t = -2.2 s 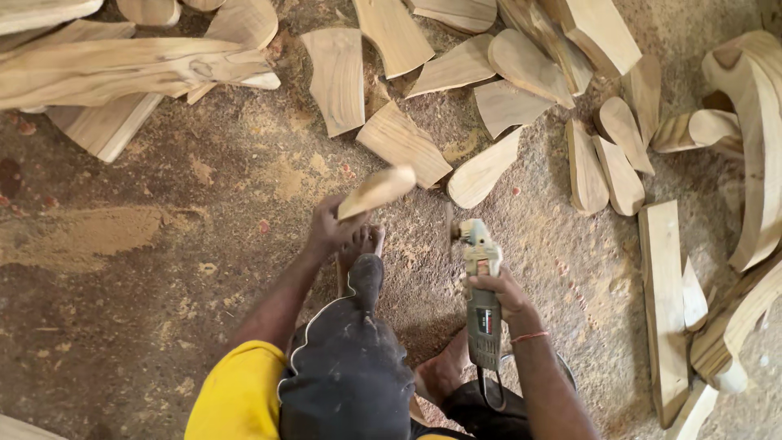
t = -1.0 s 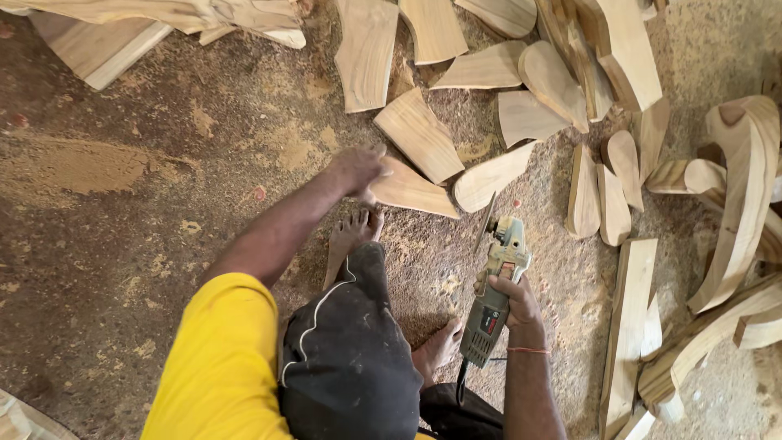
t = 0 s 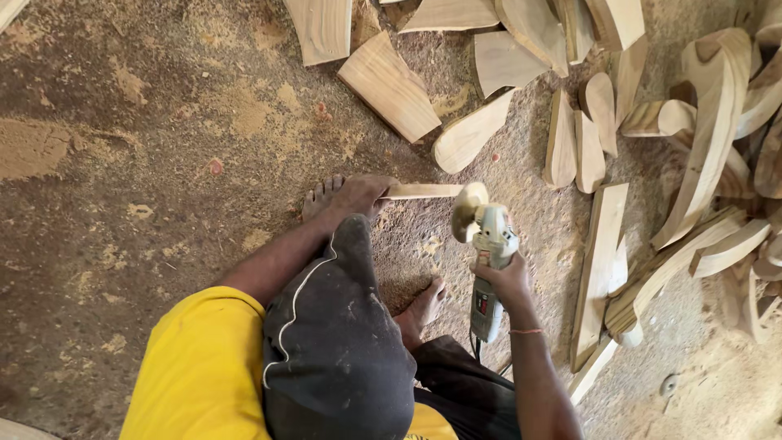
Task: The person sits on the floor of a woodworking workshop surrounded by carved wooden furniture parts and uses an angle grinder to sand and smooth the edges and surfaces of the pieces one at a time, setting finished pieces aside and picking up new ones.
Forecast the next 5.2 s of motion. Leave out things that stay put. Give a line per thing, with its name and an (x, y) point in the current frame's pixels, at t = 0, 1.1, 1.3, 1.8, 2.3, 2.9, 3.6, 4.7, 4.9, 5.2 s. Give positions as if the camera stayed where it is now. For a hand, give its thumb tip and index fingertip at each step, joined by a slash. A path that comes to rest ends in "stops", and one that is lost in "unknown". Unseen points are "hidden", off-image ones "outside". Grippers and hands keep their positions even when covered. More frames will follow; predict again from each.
angle grinder: (490, 259) (472, 255) (452, 251) (470, 259) (449, 258) (478, 256) (468, 256) (473, 256) (492, 257) (528, 274)
left hand: (398, 196)/(404, 187) (391, 191)/(386, 191) (390, 192)/(385, 191) (389, 192)/(384, 191) (379, 191)/(377, 188) (379, 192)/(375, 186) (374, 194)/(370, 187) (378, 193)/(372, 189) (379, 195)/(374, 190) (380, 187)/(375, 174)
right hand: (468, 264)/(485, 251) (443, 257)/(466, 245) (428, 263)/(455, 241) (445, 260)/(461, 247) (426, 265)/(445, 242) (448, 251)/(465, 243) (440, 256)/(462, 240) (446, 258)/(469, 240) (464, 249)/(480, 243) (510, 278)/(516, 272)

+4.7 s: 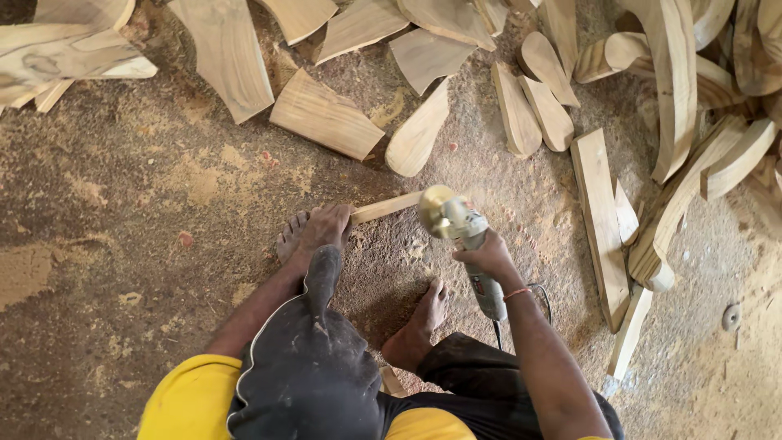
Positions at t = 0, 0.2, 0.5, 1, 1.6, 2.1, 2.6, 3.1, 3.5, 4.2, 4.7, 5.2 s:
angle grinder: (472, 244) (490, 239) (533, 245) (597, 181) (593, 226) (576, 243) (554, 248) (472, 247) (445, 241) (450, 236) (457, 233) (456, 229)
teardrop-shaped wooden piece: (389, 207) (394, 206) (375, 204) (4, 385) outside stops
notched tapered wooden block: (325, 115) (325, 115) (325, 115) (325, 115) (344, 121) (338, 156) (347, 184) (374, 200) stops
left hand: (362, 213)/(356, 211) (363, 214)/(357, 211) (361, 207)/(354, 196) (91, 357)/(109, 337) (344, 134)/(355, 87) (325, 165)/(341, 119) (345, 186)/(345, 183) (360, 219)/(357, 205) (352, 218)/(355, 201) stops
right hand: (445, 254)/(464, 230) (460, 241)/(475, 229) (515, 254)/(522, 246) (552, 213)/(556, 204) (576, 239)/(585, 226) (558, 249)/(564, 239) (535, 251)/(548, 237) (451, 256)/(467, 239) (421, 255)/(437, 227) (426, 248)/(443, 221) (434, 244)/(450, 219) (431, 240)/(451, 215)

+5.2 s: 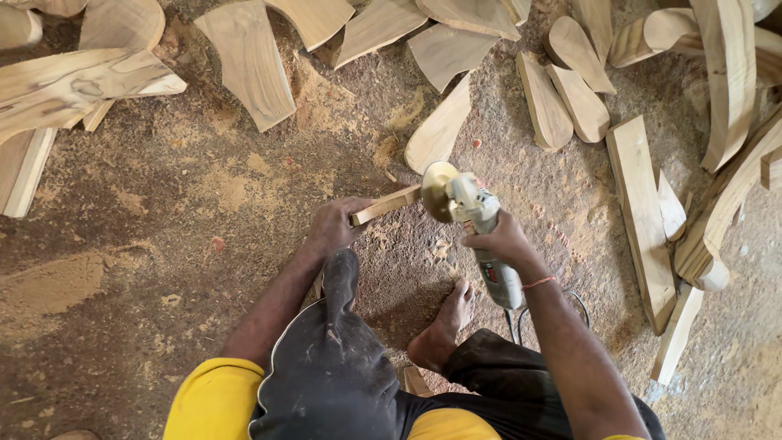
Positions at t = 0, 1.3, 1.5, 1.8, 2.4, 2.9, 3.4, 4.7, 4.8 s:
angle grinder: (481, 227) (464, 235) (460, 231) (464, 228) (478, 211) (488, 221) (471, 224) (530, 244) (526, 243)
notched tapered wooden block: (389, 203) (387, 204) (384, 209) (388, 207) (399, 201) (400, 200) (391, 205) (343, 169) (330, 167)
left hand: (377, 222)/(380, 201) (387, 210)/(391, 192) (391, 211)/(394, 194) (392, 211)/(396, 193) (391, 209)/(396, 193) (397, 205)/(398, 190) (397, 206)/(400, 189) (324, 136)/(316, 120) (352, 172)/(358, 131)
right hand: (455, 239)/(476, 214) (444, 257)/(460, 220) (437, 254)/(454, 214) (443, 250)/(463, 212) (475, 237)/(495, 202) (469, 246)/(493, 207) (453, 250)/(471, 211) (509, 258)/(530, 241) (505, 257)/(525, 239)

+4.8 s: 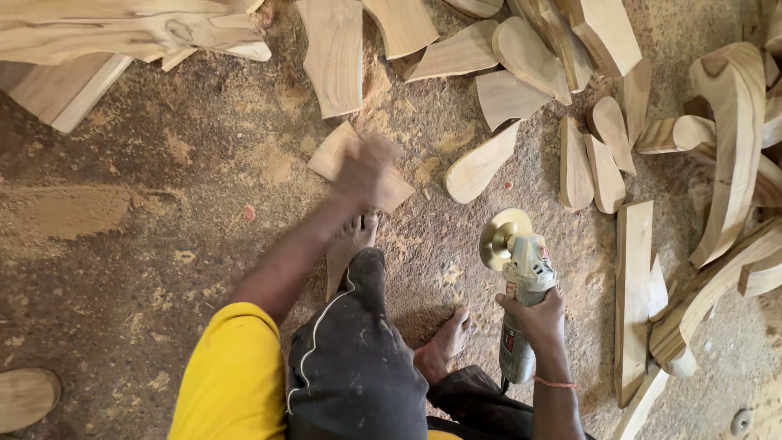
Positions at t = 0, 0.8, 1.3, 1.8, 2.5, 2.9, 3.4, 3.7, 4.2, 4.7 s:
angle grinder: (523, 291) (508, 293) (461, 263) (439, 241) (442, 242) (451, 239) (461, 235) (475, 233) (505, 271) (510, 257)
notched tapered wooden block: (359, 169) (395, 197) (343, 192) (339, 201) (344, 203) (352, 202) (361, 200) (365, 197) (333, 175) (325, 178)
left hand: (379, 180)/(396, 143) (379, 207)/(388, 192) (319, 202)/(323, 188) (322, 213)/(326, 196) (331, 216)/(334, 197) (334, 213)/(338, 194) (340, 212)/(343, 195) (339, 208)/(344, 191) (287, 163)/(291, 166) (320, 192)/(301, 160)
right hand: (501, 299)/(521, 287) (485, 301)/(510, 286) (443, 273)/(458, 250) (420, 259)/(434, 228) (423, 263)/(441, 232) (436, 261)/(458, 228) (450, 263)/(472, 235) (467, 264)/(493, 240) (485, 282)/(504, 267) (492, 267)/(509, 250)

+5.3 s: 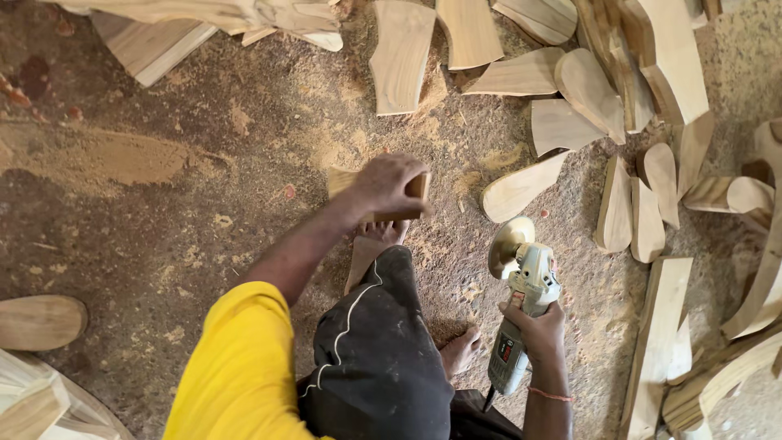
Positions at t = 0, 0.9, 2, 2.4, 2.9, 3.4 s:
angle grinder: (523, 306) (447, 278) (453, 277) (447, 275) (458, 280) (450, 280)
notched tapered wooden block: (385, 192) (370, 215) (377, 209) (373, 214) (385, 212) (375, 215)
left hand: (428, 210)/(419, 180) (371, 232)/(367, 211) (380, 221)/(371, 208) (378, 232)/(376, 208) (382, 221)/(378, 207) (381, 226)/(376, 210)
right hand: (503, 307)/(522, 296) (430, 293)/(437, 267) (434, 287)/(447, 266) stops

